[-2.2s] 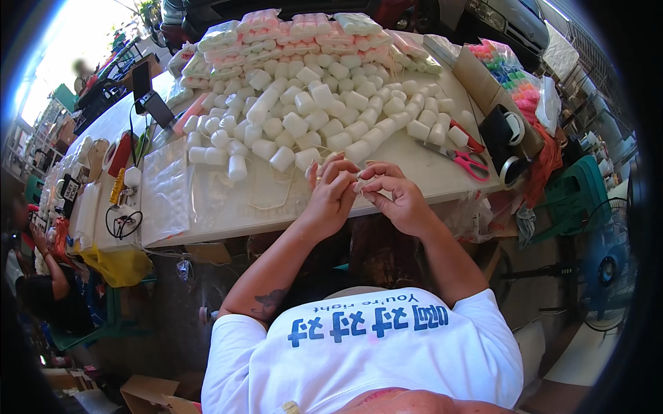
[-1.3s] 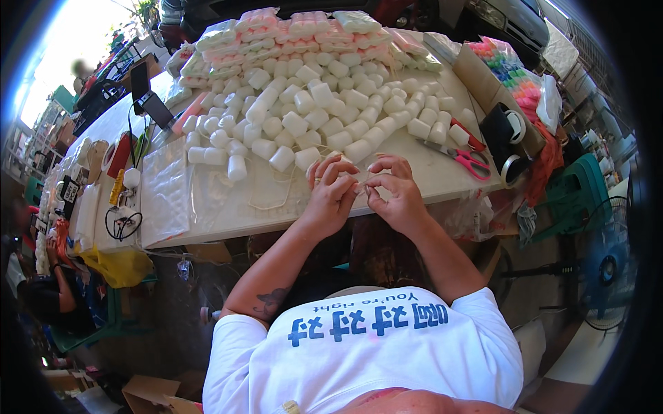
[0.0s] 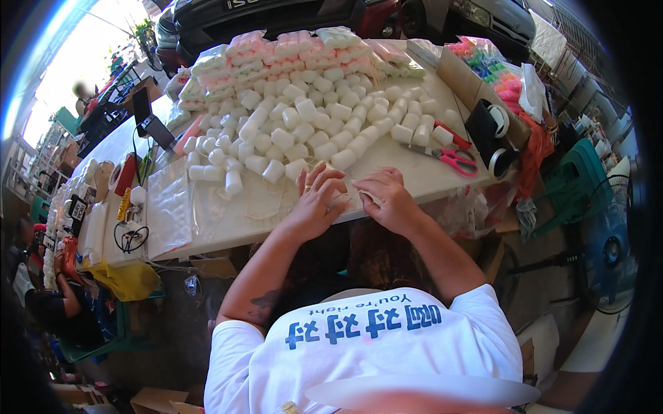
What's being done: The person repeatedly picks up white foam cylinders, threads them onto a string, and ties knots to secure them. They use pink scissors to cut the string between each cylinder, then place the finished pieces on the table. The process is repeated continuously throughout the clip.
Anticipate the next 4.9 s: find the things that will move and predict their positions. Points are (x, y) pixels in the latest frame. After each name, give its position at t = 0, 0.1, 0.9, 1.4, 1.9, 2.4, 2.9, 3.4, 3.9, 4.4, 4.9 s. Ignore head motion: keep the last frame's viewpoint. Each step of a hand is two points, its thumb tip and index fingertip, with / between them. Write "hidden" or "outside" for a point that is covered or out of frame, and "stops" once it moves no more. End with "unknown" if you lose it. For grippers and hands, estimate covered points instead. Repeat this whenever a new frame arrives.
pink-handled scissors: (445, 157) (445, 157) (445, 157) (437, 163) (433, 178) (469, 154) (436, 172) (355, 186) (306, 225) (332, 230) (324, 235)
white foam cylinder: (334, 197) (328, 198) (330, 162) (334, 165) (336, 164) (335, 169) (326, 167) (271, 153) (261, 163) (260, 153) (266, 158)
left hand: (344, 203)/(343, 190) (339, 209)/(339, 185) (347, 171)/(340, 149) (356, 174)/(343, 155) (351, 168)/(339, 156) (348, 169)/(337, 158) (342, 168)/(330, 162) (289, 143)/(287, 136) (243, 150)/(257, 133) (235, 145)/(261, 141) (242, 149)/(264, 141)
right hand: (364, 200)/(357, 185) (373, 197)/(368, 177) (344, 181)/(342, 170) (459, 177)/(458, 169) (446, 186)/(441, 172) (420, 154)/(445, 119) (387, 169)/(404, 141) (355, 212)/(340, 193) (317, 226)/(306, 242) (338, 242)/(328, 242) (327, 244)/(327, 246)

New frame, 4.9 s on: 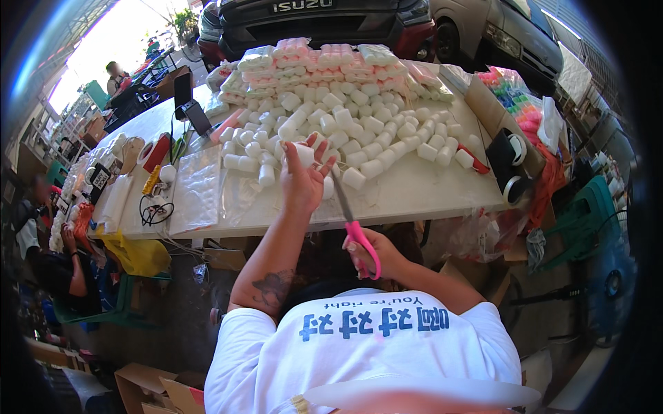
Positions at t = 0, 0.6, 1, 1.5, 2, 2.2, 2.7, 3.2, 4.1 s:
pink-handled scissors: (352, 226) (388, 217) (400, 245) (415, 240) (449, 194) (442, 177) (447, 174) stops
string of white foam cylinders: (386, 158) (386, 158) (386, 158) (386, 158) (386, 158) (386, 158) (390, 138) (403, 125) (398, 131)
white foam cylinder: (302, 156) (324, 185) (371, 198) (318, 143) (278, 104) (290, 104) hidden hidden hidden
left hand: (282, 144)/(302, 141) (330, 193)/(324, 167) (375, 207)/(374, 190) (393, 214)/(392, 201) (288, 102)/(269, 93) (297, 114)/(289, 99) (313, 159)/(310, 146) (294, 96)/(292, 100) (236, 141)/(234, 158)
right hand: (348, 242)/(347, 245) (384, 245)/(397, 219) (392, 265)/(393, 253) (403, 257)/(404, 261) (468, 207)/(466, 189) (465, 188)/(462, 173) (382, 166)/(374, 150) (398, 107)/(405, 92) (364, 162)/(364, 141)

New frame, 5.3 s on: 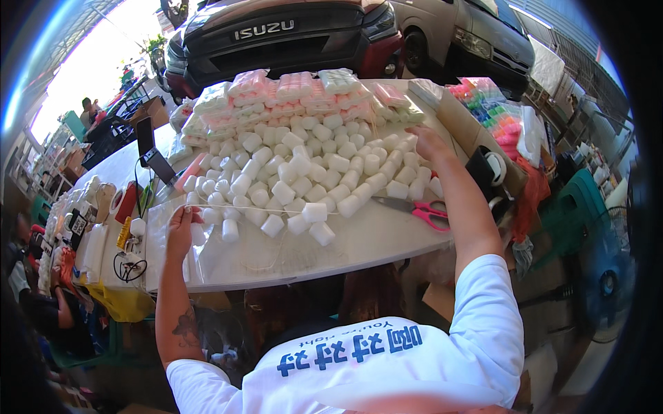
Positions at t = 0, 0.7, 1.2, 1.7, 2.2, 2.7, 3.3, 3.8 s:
string of white foam cylinders: (377, 182) (325, 154) (255, 263) (258, 253) (237, 258) (203, 260) (188, 238) (200, 252)
white foam cylinder: hidden (446, 105) (262, 194) (261, 201) (273, 166) (344, 233) (318, 251) (294, 303)
white foam cylinder: hidden hidden (187, 253) (198, 252) (200, 244) (221, 279) (230, 267) (230, 280)
left hand: (189, 207)/(197, 211) (103, 139)/(123, 141) (120, 168)/(129, 169) (161, 197)/(162, 196) (241, 274)/(221, 243) (175, 220)/(171, 207) (239, 264)/(238, 252) (287, 294)/(281, 271)
right hand: (418, 142)/(409, 129) (442, 116)/(441, 101) (258, 221)/(256, 187) (252, 223)/(258, 196) (263, 186)/(272, 163) (337, 250)/(342, 223) (318, 259)/(315, 245) (379, 231)/(380, 214)

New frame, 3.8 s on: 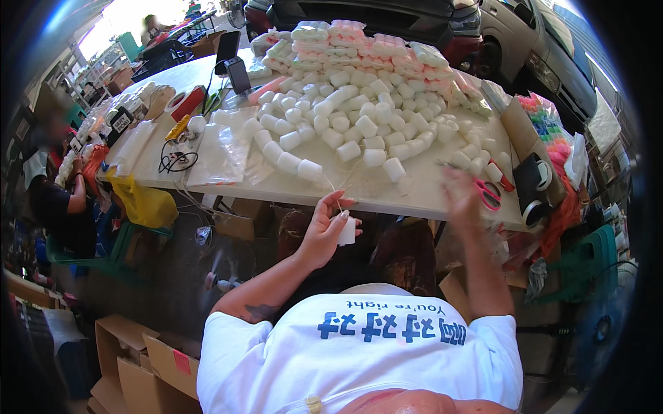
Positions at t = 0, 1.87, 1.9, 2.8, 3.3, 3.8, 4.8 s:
pink-handled scissors: (483, 189) (371, 247) (371, 247) (469, 204) (479, 193) stops
string of white foam cylinders: (271, 151) (273, 155) (273, 154) (265, 138) (269, 145) stops
white foam cylinder: (345, 230) (319, 242) (319, 242) (349, 151) stops
left hand: (345, 216)/(344, 194) (317, 233)/(334, 191) (318, 234)/(334, 192) (337, 155)/(333, 136) (316, 179)/(322, 159) (309, 180)/(309, 160) (346, 201)/(349, 193)
right hand: (443, 186)/(446, 171) (376, 266)/(364, 253) (375, 268)/(364, 254) (475, 221)/(481, 202) (448, 191)/(448, 178) (329, 156)/(320, 157) (347, 187)/(343, 181)

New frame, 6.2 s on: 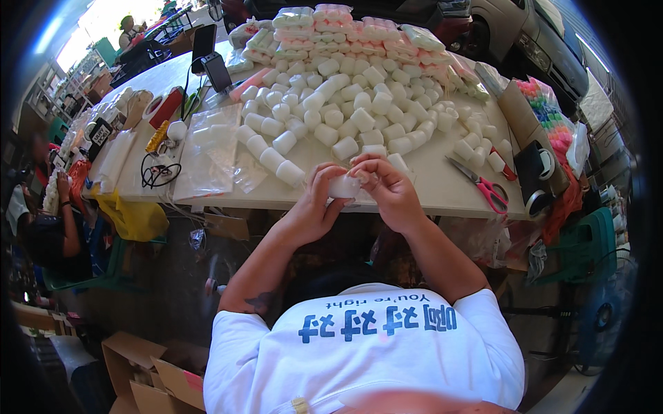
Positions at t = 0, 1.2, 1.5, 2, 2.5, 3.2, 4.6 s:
pink-handled scissors: (481, 184) (481, 184) (481, 184) (481, 184) (481, 184) (481, 184) (411, 176)
string of white foam cylinders: (271, 159) (270, 159) (271, 159) (270, 158) (271, 158) (270, 158) (260, 152)
white foam cylinder: (343, 186) (339, 181) (341, 181) (338, 182) (338, 182) (326, 179) (327, 187)
left hand: (342, 199)/(343, 170) (340, 191)/(333, 166) (343, 194)/(336, 168) (339, 192)/(336, 167) (337, 193)/(336, 169) (332, 192)/(325, 162) (336, 191)/(329, 177)
right hand: (360, 178)/(350, 174) (361, 183)/(356, 172) (357, 180)/(352, 173) (361, 191)/(357, 180) (361, 197)/(359, 185) (470, 169)/(471, 162) (359, 204)/(371, 146)

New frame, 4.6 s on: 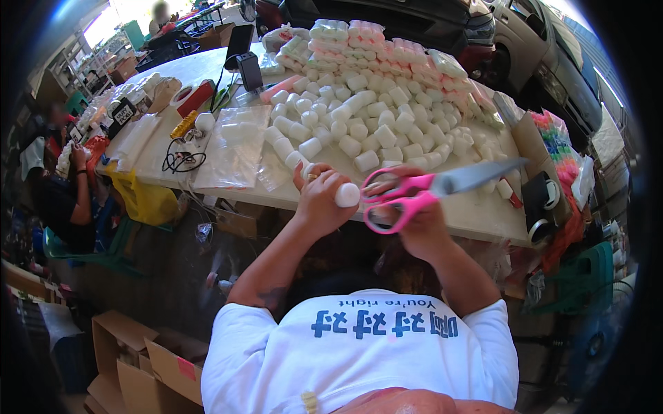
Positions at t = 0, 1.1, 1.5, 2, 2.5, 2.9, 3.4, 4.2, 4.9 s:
pink-handled scissors: (430, 188) (338, 220) (434, 216) (482, 197) stops
string of white foam cylinders: (288, 153) (271, 137) (278, 141) (278, 141) (282, 145) (286, 149) (285, 149) (285, 150) (292, 156)
white foam cylinder: (347, 195) (284, 161) (296, 130) hidden hidden hidden hidden hidden hidden
left hand: (354, 199)/(350, 185) (262, 149)/(285, 131) (314, 129)/(312, 131) (283, 177)/(317, 156) (303, 189)/(318, 169) (316, 189)/(320, 168) (316, 192)/(317, 167) (315, 189)/(320, 166) (342, 188)/(345, 179)
right hand: (382, 209)/(397, 159) (344, 234)/(329, 241) (428, 231)/(435, 214) (489, 206)/(490, 194) (413, 197)/(413, 184) (454, 205)/(453, 197) (322, 170)/(315, 162) (347, 179)/(341, 174) (351, 178)/(348, 178)

